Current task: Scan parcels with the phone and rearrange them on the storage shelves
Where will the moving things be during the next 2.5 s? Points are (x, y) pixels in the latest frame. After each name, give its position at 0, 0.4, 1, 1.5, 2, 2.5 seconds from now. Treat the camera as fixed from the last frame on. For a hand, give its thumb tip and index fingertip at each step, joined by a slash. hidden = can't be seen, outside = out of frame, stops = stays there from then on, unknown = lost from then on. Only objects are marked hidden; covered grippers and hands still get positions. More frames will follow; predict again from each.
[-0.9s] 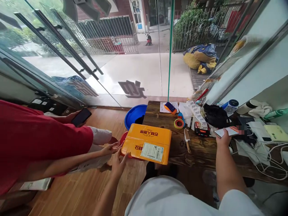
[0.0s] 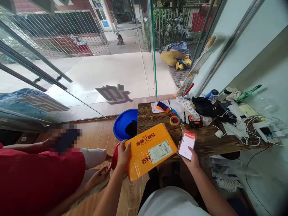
yellow parcel box: (150, 151) (153, 148) (153, 147) (155, 148) (155, 147) (153, 144)
smartphone with lit screen: (187, 145) (172, 119) (175, 136) (175, 142) (174, 144) (180, 148)
left hand: (129, 143)/(128, 141) (140, 167)/(136, 167) (149, 156)/(140, 148) (148, 155)/(137, 149) (148, 155)/(137, 148) (162, 175)/(154, 152)
right hand: (187, 145)/(185, 140) (170, 120)/(170, 117) (178, 134)/(177, 131) (176, 140)/(176, 135) (175, 141)/(175, 137) (181, 146)/(181, 140)

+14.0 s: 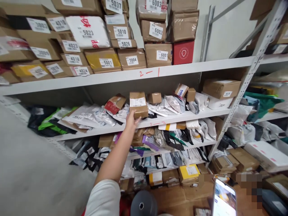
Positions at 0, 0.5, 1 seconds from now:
small brown cardboard box with white label: (138, 104) (138, 101) (144, 103)
left hand: (135, 110)/(134, 110) (136, 104)/(135, 104) (166, 135)/(166, 132)

